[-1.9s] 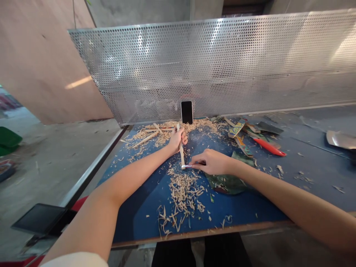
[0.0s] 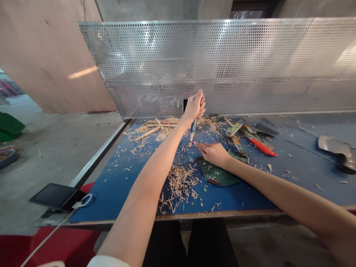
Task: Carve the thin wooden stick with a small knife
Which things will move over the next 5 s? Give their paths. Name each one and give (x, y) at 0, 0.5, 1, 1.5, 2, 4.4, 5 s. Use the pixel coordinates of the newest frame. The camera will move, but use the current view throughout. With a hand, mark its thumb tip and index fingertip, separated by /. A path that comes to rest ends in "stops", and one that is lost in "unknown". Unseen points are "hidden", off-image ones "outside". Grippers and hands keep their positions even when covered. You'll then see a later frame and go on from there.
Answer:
slim dark red carving knife: (197, 145) (197, 149) (198, 147) (198, 150) (201, 140) (211, 134) (212, 132)
knife with bright red handle: (260, 146) (260, 146) (260, 146) (260, 146) (260, 146) (260, 146) (240, 145)
right hand: (200, 148)/(194, 143) (200, 151)/(193, 147) (201, 151)/(193, 146) (199, 150)/(195, 149) (204, 142)/(203, 142) (217, 132)/(217, 125) unknown

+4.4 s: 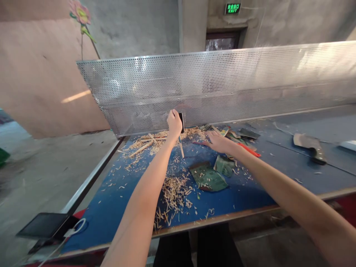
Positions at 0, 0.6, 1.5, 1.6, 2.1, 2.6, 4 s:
knife with bright red handle: (248, 150) (229, 150) (196, 151) (197, 152) (196, 152) (196, 152) (197, 155)
left hand: (177, 105)/(178, 115) (175, 105)/(177, 114) (185, 108)/(186, 115) stops

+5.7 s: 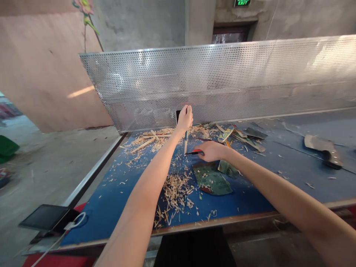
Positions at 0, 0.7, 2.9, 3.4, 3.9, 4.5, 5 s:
right hand: (197, 154)/(195, 152) (191, 153)/(193, 150) (188, 157)/(193, 157) (188, 158)/(193, 157) unknown

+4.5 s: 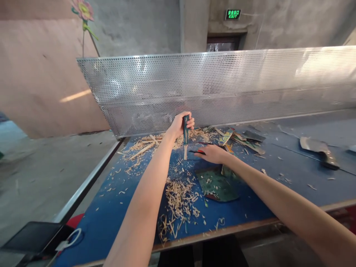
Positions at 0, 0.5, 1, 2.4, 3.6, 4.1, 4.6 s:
knife with bright red handle: (200, 152) (199, 154) (196, 151) (191, 155) stops
left hand: (191, 113)/(187, 117) (188, 109)/(186, 116) (192, 112)/(187, 115) (186, 114)/(182, 115) (185, 114)/(180, 115) (181, 115)/(181, 115) unknown

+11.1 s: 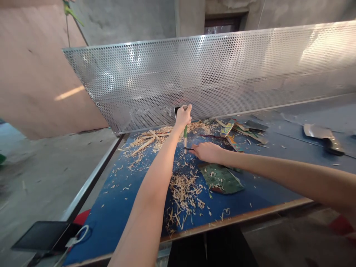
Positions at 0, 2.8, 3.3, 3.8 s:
right hand: (191, 151)/(196, 150) (195, 159)/(199, 160) (194, 150)/(197, 148) (194, 156)/(197, 155)

